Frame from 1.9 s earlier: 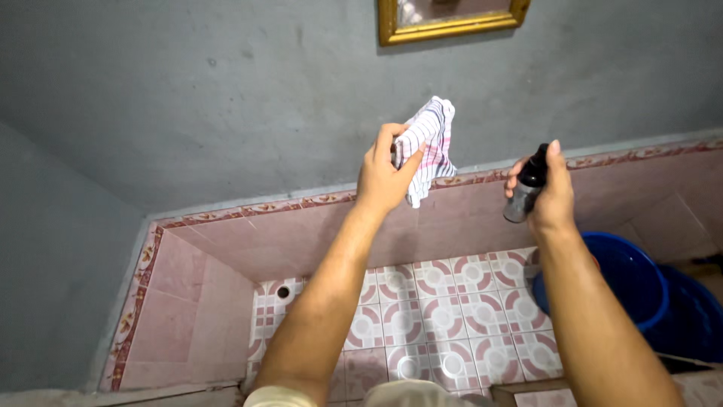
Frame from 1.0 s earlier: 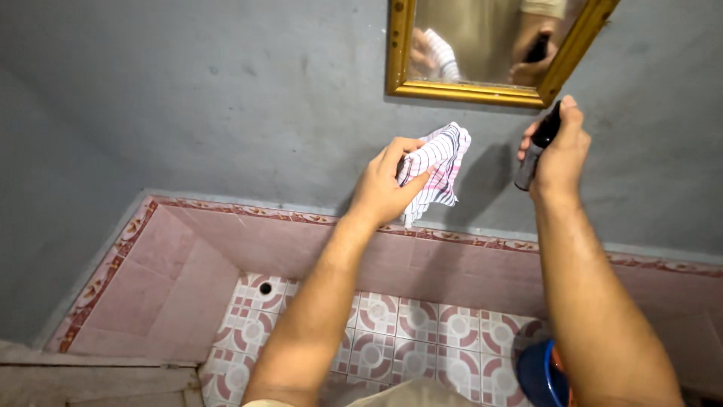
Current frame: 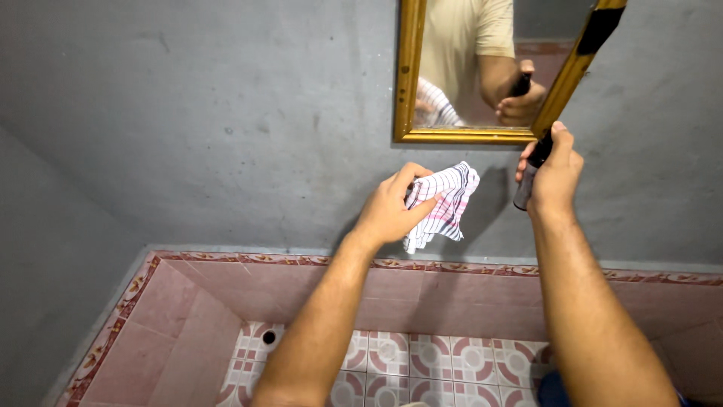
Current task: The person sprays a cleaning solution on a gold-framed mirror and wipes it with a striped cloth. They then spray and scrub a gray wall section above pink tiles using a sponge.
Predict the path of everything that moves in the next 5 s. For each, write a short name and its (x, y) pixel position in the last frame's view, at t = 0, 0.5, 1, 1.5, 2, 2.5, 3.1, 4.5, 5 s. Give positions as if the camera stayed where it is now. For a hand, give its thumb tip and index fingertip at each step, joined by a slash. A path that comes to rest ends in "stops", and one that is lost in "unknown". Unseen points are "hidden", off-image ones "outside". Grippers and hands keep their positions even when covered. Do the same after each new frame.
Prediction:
white striped cloth: (443, 205) (442, 205) (442, 206) (453, 237) (473, 260) (453, 248) (591, 128) (501, 117) (517, 87)
small black spray bottle: (531, 172) (531, 173) (531, 173) (519, 178) (460, 192) (433, 175) (387, 184) (389, 136) (387, 137)
left hand: (437, 198)/(428, 179) (437, 198)/(428, 179) (436, 199)/(427, 180) (445, 218)/(445, 200) (458, 234)/(460, 220) (447, 223)/(444, 198) (403, 199)/(390, 166) (408, 148)/(389, 118) (408, 149)/(388, 117)
right hand: (561, 126)/(538, 125) (564, 126)/(536, 137) (567, 127)/(539, 139) (553, 136)/(513, 159) (481, 170)/(452, 177) (449, 231)/(445, 198) (594, 138)/(638, 113) (504, 135)/(498, 111) (525, 109)/(521, 84)

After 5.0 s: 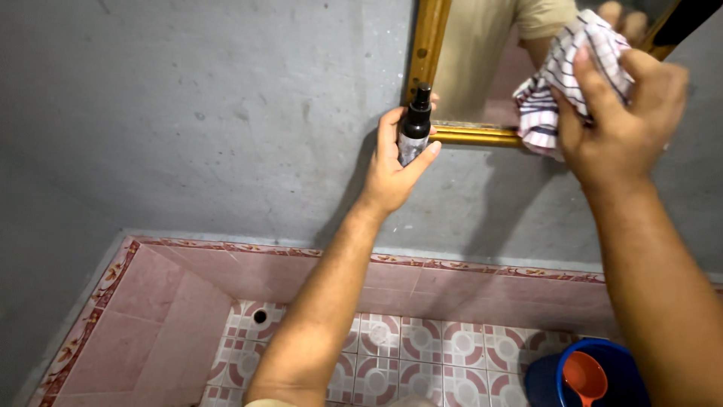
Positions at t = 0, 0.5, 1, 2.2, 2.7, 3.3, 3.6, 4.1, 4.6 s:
white striped cloth: (573, 81) (561, 90) (538, 115) (513, 103) (546, 63) (532, 85) (518, 78) (537, 83) (543, 79)
small black spray bottle: (415, 131) (411, 127) (405, 131) (397, 128) (393, 127) (387, 131) (389, 128) (390, 120) (416, 195)
left hand: (438, 147)/(419, 108) (434, 143)/(417, 106) (429, 143)/(410, 107) (421, 143)/(402, 109) (418, 142)/(398, 109) (413, 141)/(390, 107) (415, 140)/(389, 106) (409, 127)/(389, 89) (441, 195)/(406, 155)
right hand: (576, 108)/(581, 79) (567, 117)/(567, 87) (539, 136)/(531, 109) (514, 124)/(508, 96) (550, 80)/(552, 43) (527, 109)/(522, 75) (511, 108)/(496, 70) (564, 92)/(552, 61) (544, 115)/(531, 71)

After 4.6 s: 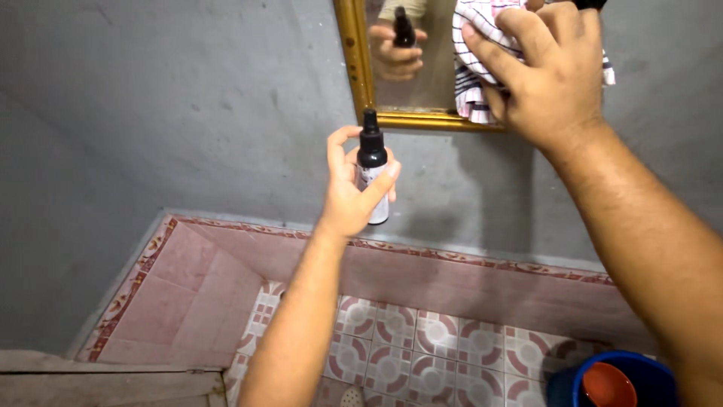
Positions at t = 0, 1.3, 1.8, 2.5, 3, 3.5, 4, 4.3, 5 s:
white striped cloth: (491, 54) (494, 55) (491, 57) (491, 57) (454, 75) (432, 52) (437, 72) (426, 58) (428, 63)
small black spray bottle: (373, 168) (363, 171) (361, 152) (355, 144) (374, 156) (378, 153) stops
left hand: (396, 169)/(364, 130) (376, 150)/(343, 113) (382, 133)/(354, 100) (372, 128)/(345, 100) (394, 126)/(358, 107) (396, 124)/(363, 107) stops
right hand: (499, 92)/(475, 46) (492, 91)/(471, 47) (487, 92)/(466, 50) (486, 93)/(467, 51) (445, 124)/(415, 87) (413, 103)/(397, 59) (420, 120)/(404, 85) (413, 104)/(405, 79) (415, 108)/(400, 80)

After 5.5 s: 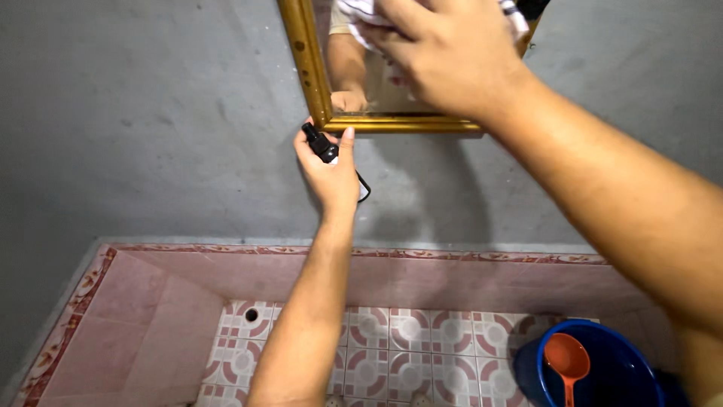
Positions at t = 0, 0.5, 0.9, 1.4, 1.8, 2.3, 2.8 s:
white striped cloth: (378, 17) (394, 67) (361, 64) (399, 80) (426, 92) (478, 91) (481, 92)
left hand: (351, 131)/(316, 121) (347, 133)/(310, 123) (348, 132)/(312, 121) (354, 133)/(319, 122) (357, 136)/(317, 121) (444, 7)/outside outside
right hand: (397, 76)/(377, 38) (393, 125)/(371, 88) (355, 113)/(341, 85) unknown

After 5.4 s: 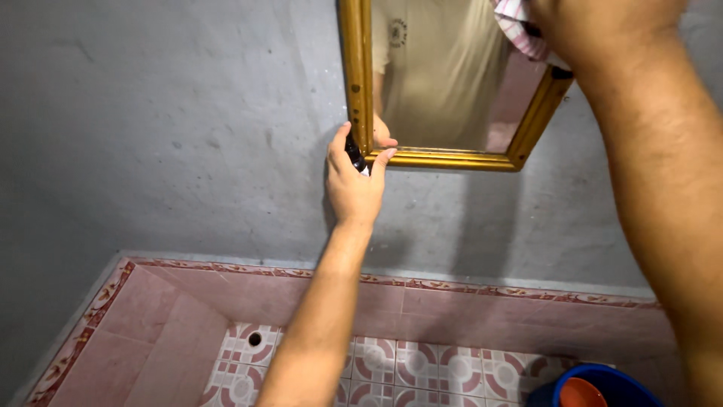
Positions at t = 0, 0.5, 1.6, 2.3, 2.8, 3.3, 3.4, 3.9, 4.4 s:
white striped cloth: (522, 27) (472, 100) (575, 15) (492, 109) (508, 38) (510, 47) (510, 49) (497, 102) (553, 16)
right hand: (537, 35)/(528, 1) (457, 143)/(445, 112) (516, 75)/(508, 32) (480, 136)/(469, 114) (540, 42)/(535, 12) unknown

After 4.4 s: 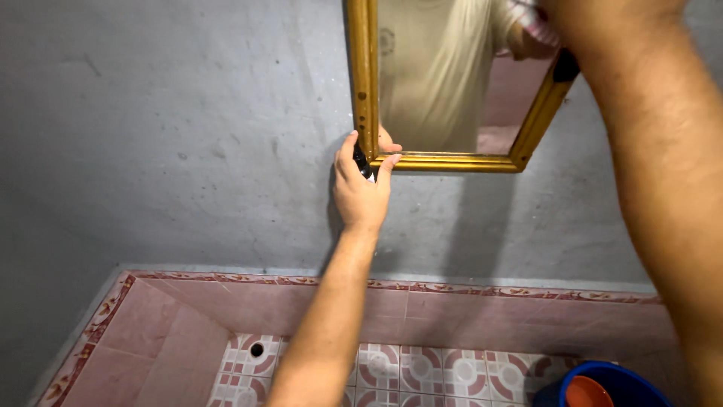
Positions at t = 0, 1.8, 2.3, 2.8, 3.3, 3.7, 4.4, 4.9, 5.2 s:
white striped cloth: (535, 23) (473, 37) (466, 125) (486, 46) (451, 95) (428, 127) (469, 37) (431, 72) (410, 91)
right hand: (540, 40)/(529, 10) (508, 30)/(496, 14) (460, 163)/(442, 136) (520, 52)/(502, 27) unknown

